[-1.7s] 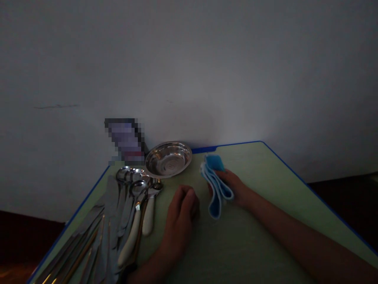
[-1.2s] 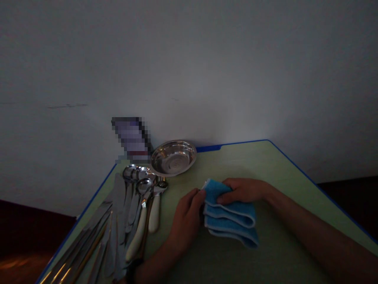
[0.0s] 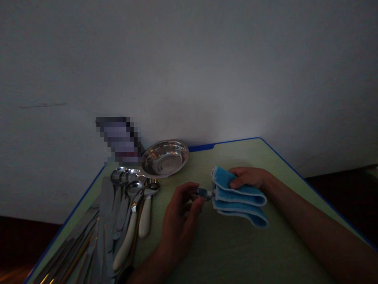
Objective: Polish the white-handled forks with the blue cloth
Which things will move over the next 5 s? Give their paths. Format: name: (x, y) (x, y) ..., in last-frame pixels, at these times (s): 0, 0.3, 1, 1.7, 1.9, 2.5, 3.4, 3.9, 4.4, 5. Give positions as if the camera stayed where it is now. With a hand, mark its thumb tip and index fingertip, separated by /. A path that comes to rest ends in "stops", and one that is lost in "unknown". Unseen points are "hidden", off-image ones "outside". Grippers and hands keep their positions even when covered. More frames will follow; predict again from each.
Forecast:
blue cloth with white edging: (237, 197) (235, 198) (234, 198) (226, 201) (225, 198) (211, 160) (207, 163) stops
white-handled fork: (213, 195) (212, 189) (207, 189) (196, 187) (183, 187) (193, 193) (206, 192) stops
left hand: (200, 198)/(197, 188) (194, 192)/(193, 180) (190, 192)/(192, 182) (189, 188)/(195, 185) (177, 182)/(187, 187) (200, 192)/(203, 192) (211, 198)/(216, 201) (210, 198)/(215, 200) (209, 198)/(217, 200) (213, 202)/(218, 202)
right hand: (232, 189)/(229, 194) (234, 191)/(227, 193) (228, 188)/(226, 194) (226, 189)/(218, 195) (225, 184)/(218, 188) (225, 151)/(212, 155) (211, 163)/(205, 163) (208, 176)/(203, 169) (217, 152)/(210, 163) (209, 173)/(206, 174)

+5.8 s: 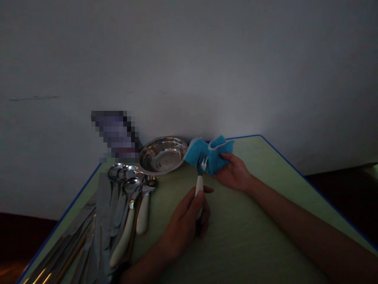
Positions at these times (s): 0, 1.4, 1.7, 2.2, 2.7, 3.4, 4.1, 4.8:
blue cloth with white edging: (210, 155) (205, 154) (208, 150) (196, 168) (200, 169) (200, 172) (203, 166) (204, 165)
white-handled fork: (200, 185) (197, 184) (197, 182) (199, 182) (204, 186) (208, 190) (212, 183) (212, 181)
left hand: (203, 191)/(212, 191) (200, 192)/(208, 189) (200, 192)/(208, 193) (204, 192)/(208, 203) (209, 197)/(213, 204) (216, 204)/(219, 211) (215, 204)/(217, 210) (214, 204)/(212, 222)
right hand: (219, 154)/(208, 151) (210, 169)/(206, 163) (217, 160)/(216, 155) (217, 174)/(209, 163) (215, 159)/(211, 162) (211, 165)/(205, 165) (212, 163)/(208, 161) (211, 160)/(207, 159)

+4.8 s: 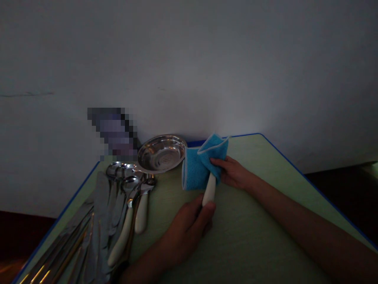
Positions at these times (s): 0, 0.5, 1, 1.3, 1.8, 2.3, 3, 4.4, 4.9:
blue cloth with white edging: (204, 163) (205, 163) (205, 164) (205, 164) (204, 164) (205, 165) (204, 161) (218, 191) (213, 163)
white-handled fork: (211, 180) (212, 178) (214, 180) (214, 180) (214, 182) (212, 191) (201, 179) (197, 196) (198, 185)
left hand: (214, 202)/(211, 221) (209, 205)/(213, 219) (208, 207)/(212, 222) (211, 209)/(212, 223) (219, 207)/(219, 217) (217, 216)/(215, 233) (193, 187)/(195, 184) (190, 190)/(205, 194) (203, 192)/(206, 194)
right hand: (210, 159)/(206, 157) (213, 150)/(205, 152) (212, 152)/(204, 153) (212, 152)/(205, 155) (211, 155)/(206, 158) (213, 150)/(206, 155) (209, 165)/(202, 156) (218, 187)/(205, 181) (219, 162)/(212, 157)

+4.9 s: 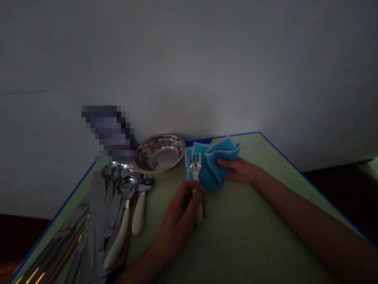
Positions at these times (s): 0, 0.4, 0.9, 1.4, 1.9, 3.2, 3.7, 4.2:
blue cloth with white edging: (211, 163) (208, 168) (210, 168) (226, 189) (226, 201) (216, 172) (214, 176) (211, 175)
white-handled fork: (197, 185) (206, 192) (188, 180) (177, 176) (172, 175) (201, 185) (197, 182) (197, 182)
left hand: (202, 192)/(205, 194) (211, 203)/(214, 204) (197, 195)/(194, 172) (196, 187)/(192, 175) (189, 184)/(187, 187) (199, 192)/(194, 182) (200, 189)/(200, 183) (201, 190)/(203, 184)
right hand: (218, 161)/(210, 157) (215, 174)/(205, 164) (238, 137)/(210, 162) (226, 147)/(214, 174) (226, 180)/(222, 180) (229, 163)/(214, 156) (221, 167)/(214, 161) (205, 174)/(198, 171)

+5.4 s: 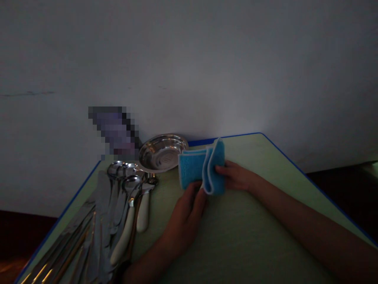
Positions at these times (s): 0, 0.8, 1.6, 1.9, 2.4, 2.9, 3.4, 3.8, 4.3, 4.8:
blue cloth with white edging: (203, 168) (212, 155) (209, 160) (206, 160) (205, 162) (208, 157) stops
white-handled fork: hidden (213, 172) (212, 178) (207, 178) (207, 182) (207, 182) (206, 183) (207, 184) (205, 184) (204, 181)
left hand: (206, 191)/(210, 193) (209, 197)/(215, 206) (211, 200)/(211, 212) (206, 192)/(205, 208) (210, 195)/(205, 216) (208, 195)/(206, 219) (209, 196)/(205, 221) (210, 198)/(206, 222) (208, 197)/(204, 221) (205, 192)/(206, 207)
right hand: (212, 171)/(206, 167) (219, 147)/(212, 149) (214, 153)/(206, 153) (211, 162)/(206, 157) (211, 158)/(206, 156) (212, 158)/(207, 152) (210, 160)/(205, 153) (211, 156)/(207, 151) (211, 160)/(207, 153) (210, 157)/(206, 150)

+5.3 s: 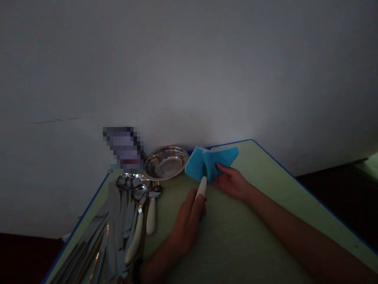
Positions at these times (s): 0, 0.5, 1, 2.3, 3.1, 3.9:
blue cloth with white edging: (209, 163) (207, 162) (205, 164) (199, 166) (205, 163) (202, 166)
left hand: (202, 193)/(205, 204) (200, 194)/(203, 207) (207, 193)/(208, 202) (205, 193)/(210, 203) (202, 190)/(203, 212) (203, 191)/(204, 212)
right hand: (215, 164)/(209, 163) (222, 155)/(210, 156) (215, 170)/(208, 168) (215, 153)/(204, 163) (207, 158)/(203, 157) (202, 173)/(199, 168)

